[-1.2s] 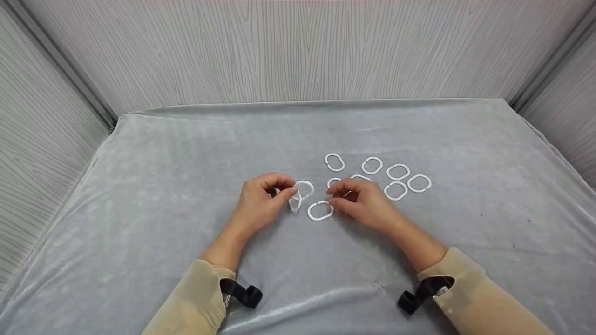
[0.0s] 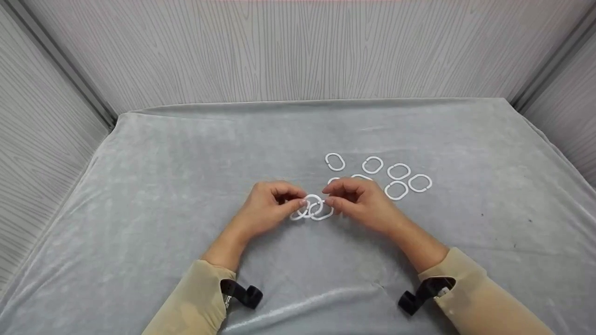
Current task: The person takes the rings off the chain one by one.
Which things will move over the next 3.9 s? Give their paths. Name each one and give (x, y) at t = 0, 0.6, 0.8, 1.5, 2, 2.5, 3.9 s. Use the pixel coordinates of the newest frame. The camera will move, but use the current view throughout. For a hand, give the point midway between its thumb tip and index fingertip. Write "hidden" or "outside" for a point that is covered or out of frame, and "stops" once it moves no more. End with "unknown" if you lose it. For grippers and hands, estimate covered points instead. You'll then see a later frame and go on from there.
white plastic C-ring: (311, 206) (316, 210) (317, 210) (317, 208) (319, 196) stops

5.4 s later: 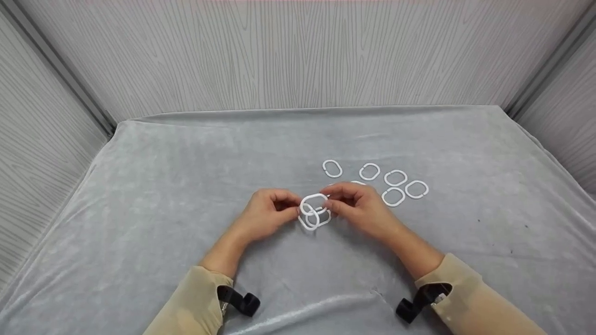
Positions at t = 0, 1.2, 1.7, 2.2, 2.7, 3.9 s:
white plastic C-ring: (314, 204) (315, 205) (316, 205) (315, 205) (316, 207) (324, 190)
right hand: (319, 196) (319, 197) (320, 198) (320, 198) (320, 198) (329, 183)

